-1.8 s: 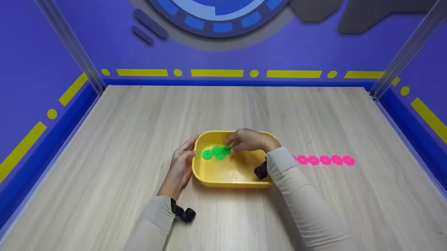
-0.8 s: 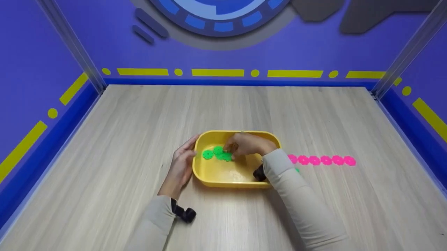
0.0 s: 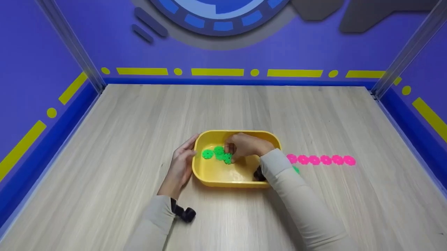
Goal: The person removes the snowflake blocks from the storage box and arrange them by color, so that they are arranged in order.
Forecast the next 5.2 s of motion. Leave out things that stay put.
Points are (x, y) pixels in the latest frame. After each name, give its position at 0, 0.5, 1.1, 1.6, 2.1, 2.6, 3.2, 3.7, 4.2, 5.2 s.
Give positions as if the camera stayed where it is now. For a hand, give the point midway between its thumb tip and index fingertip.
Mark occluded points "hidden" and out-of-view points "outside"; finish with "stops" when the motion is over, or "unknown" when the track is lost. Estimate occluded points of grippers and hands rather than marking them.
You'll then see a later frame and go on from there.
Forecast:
green snowflake block: (228, 159) (231, 158) (237, 154) (244, 150) (254, 147) (267, 146) (281, 149) (293, 154) (302, 164) (307, 171)
right hand: (233, 160) (235, 159) (242, 154) (249, 150) (258, 148) (272, 147) (285, 150) (297, 154) (307, 164) (312, 170)

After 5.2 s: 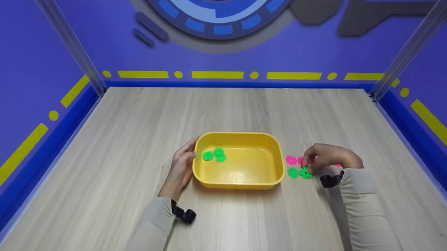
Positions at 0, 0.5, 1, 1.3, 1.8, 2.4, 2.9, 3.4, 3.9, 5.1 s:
right hand: (311, 172) (312, 172) (311, 172) (311, 172) (308, 170) (295, 153) (280, 144) (262, 141) (243, 145) (224, 157)

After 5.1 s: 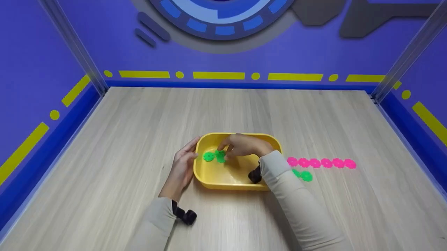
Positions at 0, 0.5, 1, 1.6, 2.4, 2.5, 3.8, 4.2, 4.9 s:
green snowflake block: (220, 154) (221, 154) (221, 158) (221, 159) (221, 161) (222, 160) (231, 156) (235, 153) (256, 149)
right hand: (225, 157) (224, 158) (226, 159) (224, 160) (225, 163) (225, 163) (233, 154) (237, 152) (258, 147)

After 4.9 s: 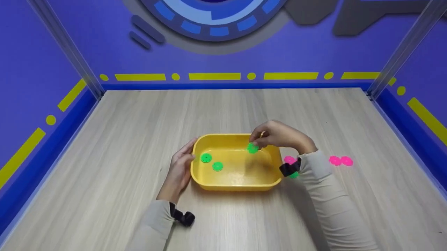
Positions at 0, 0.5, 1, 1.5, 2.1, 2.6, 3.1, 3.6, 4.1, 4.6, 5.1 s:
green snowflake block: (253, 149) (268, 147) (281, 151) (291, 154) (302, 160) (311, 166) (315, 172) (316, 173) stops
right hand: (255, 147) (271, 145) (284, 149) (294, 152) (306, 158) (313, 164) (318, 169) (318, 172) (318, 172) (316, 169) (303, 158)

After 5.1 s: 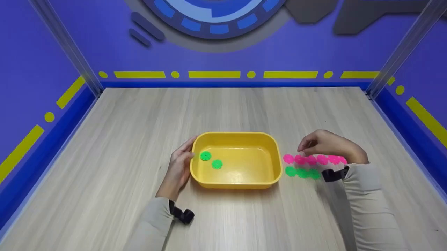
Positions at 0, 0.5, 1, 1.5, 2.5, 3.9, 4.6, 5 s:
green snowflake block: (217, 165) (217, 165) (217, 165) (217, 165) (217, 164) (218, 165) (223, 164) (225, 161)
right hand: (303, 156) (285, 144) (262, 140) (240, 143) (219, 163) (221, 167) (225, 166) (229, 161)

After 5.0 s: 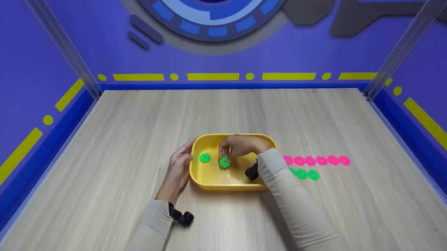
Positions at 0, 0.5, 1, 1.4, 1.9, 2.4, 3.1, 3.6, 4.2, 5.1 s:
green snowflake block: (224, 162) (231, 157) (241, 152) (253, 147) (268, 144) (288, 146) (307, 154) (316, 160) (324, 168) (326, 172)
right hand: (228, 163) (234, 157) (246, 152) (256, 147) (272, 144) (292, 146) (311, 153) (320, 159) (326, 167) (329, 172)

